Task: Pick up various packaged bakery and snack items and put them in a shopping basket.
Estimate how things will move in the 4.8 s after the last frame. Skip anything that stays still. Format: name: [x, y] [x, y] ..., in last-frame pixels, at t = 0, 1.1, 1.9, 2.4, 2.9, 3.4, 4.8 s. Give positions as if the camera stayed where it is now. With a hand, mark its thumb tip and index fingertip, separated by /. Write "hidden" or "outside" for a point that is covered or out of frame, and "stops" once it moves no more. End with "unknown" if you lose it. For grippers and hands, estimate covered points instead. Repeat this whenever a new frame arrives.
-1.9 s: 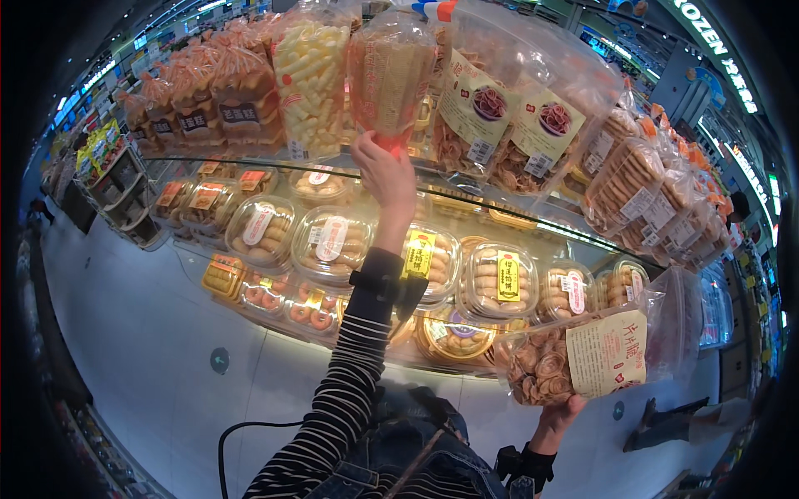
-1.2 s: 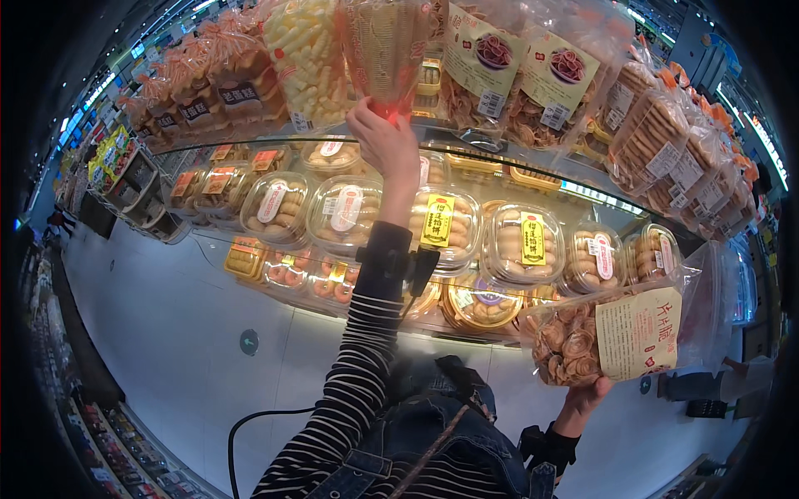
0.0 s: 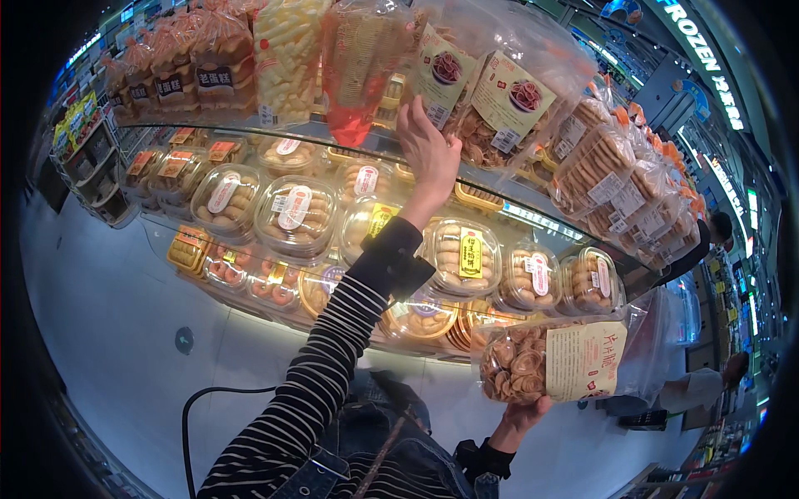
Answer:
clear bag of swirl crisps with cream label: [509, 106] [510, 102] [496, 94] [499, 102] stops
clear bag of swirl crisps with cream label: [574, 361] [579, 364] [586, 367] [576, 356] [567, 328] [631, 193] [559, 137]
left hand: [451, 132]/[418, 95] [525, 163]/[493, 113] [498, 147]/[471, 105] [484, 220]/[453, 171] [445, 297]/[434, 273] [406, 302]/[391, 289] [394, 267]/[384, 241]
right hand: [544, 399]/[553, 362] [547, 401]/[559, 365] [557, 401]/[564, 371] [550, 391]/[554, 361] [543, 371]/[559, 341] [601, 237]/[620, 228] [527, 173]/[567, 165]

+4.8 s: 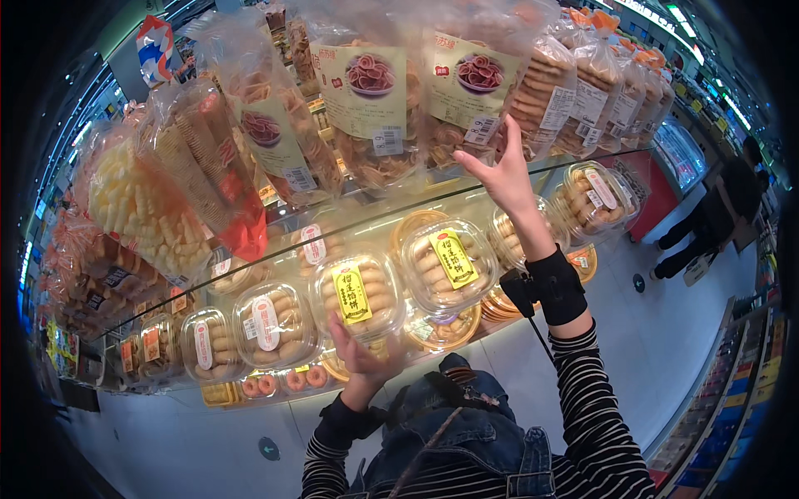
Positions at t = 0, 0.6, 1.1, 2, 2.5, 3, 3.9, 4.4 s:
clear bag of swirl crisps with cream label: [469, 87] [466, 89] [449, 93] [440, 92] [450, 88] [464, 88] stops
orange-tied bag of stacked round cookies: [542, 94] [542, 94] [542, 94] [542, 94] [542, 94] [542, 94] [511, 95] [516, 92]
left hand: [385, 331]/[354, 330] [395, 338]/[365, 329] [429, 318]/[406, 304] [461, 165]/[419, 132] [471, 169]/[428, 131] [503, 190]/[474, 144] [521, 159]/[479, 126] [515, 158]/[478, 123]
right hand: [459, 148]/[497, 108] [469, 152]/[497, 115] [505, 180]/[519, 139] [487, 170]/[487, 123] [493, 174]/[488, 126] [562, 168]/[569, 130] [547, 156]/[536, 131] [548, 163]/[538, 131]

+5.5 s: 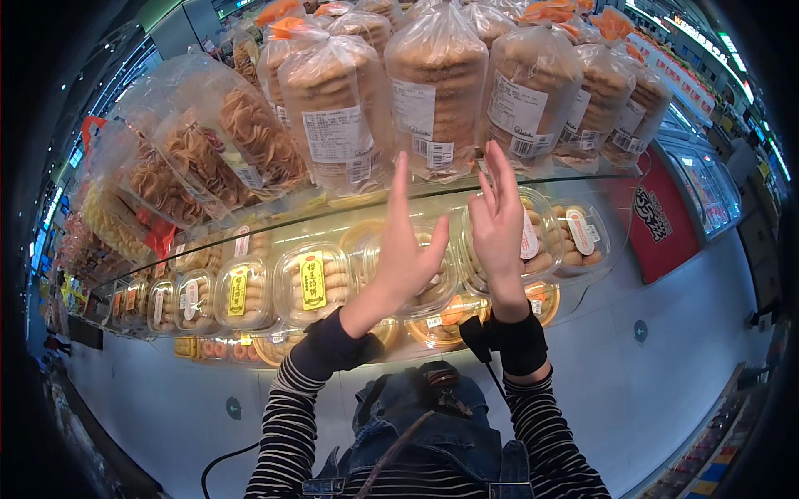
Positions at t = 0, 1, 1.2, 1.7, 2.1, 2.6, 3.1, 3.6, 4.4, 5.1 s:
left hand: [442, 216]/[403, 156] [353, 376]/[313, 345] [369, 390]/[332, 358] [426, 361]/[396, 328] [445, 342]/[413, 311] [456, 339]/[427, 307] [450, 335]/[421, 301] [452, 330]/[426, 297] [583, 164]/[546, 128] [593, 164]/[549, 128]
right hand: [478, 196]/[494, 147] [413, 349]/[401, 334] [437, 352]/[427, 333] [535, 160]/[569, 128] [516, 150]/[550, 112] [509, 148]/[542, 115] [535, 158]/[559, 123] [581, 150]/[606, 123] [590, 154]/[594, 119] [595, 156]/[597, 122]

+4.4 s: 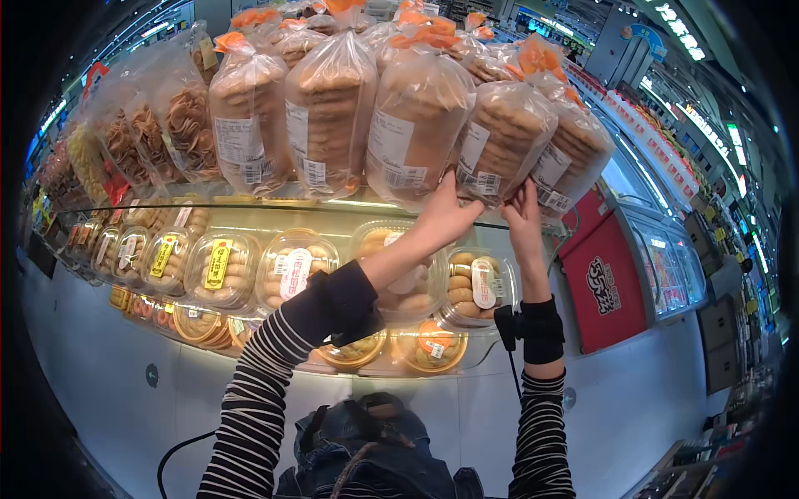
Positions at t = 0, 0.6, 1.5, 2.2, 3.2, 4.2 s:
left hand: [482, 207]/[455, 166] [490, 208]/[457, 167] [359, 375]/[374, 346] [225, 404]/[240, 392] [116, 426]/[121, 417] [63, 344]/[68, 340]
right hand: [503, 201]/[520, 167] [507, 203]/[519, 170] [439, 363]/[412, 339] [315, 371]/[301, 372] [137, 364]/[137, 374] [79, 312]/[83, 325]

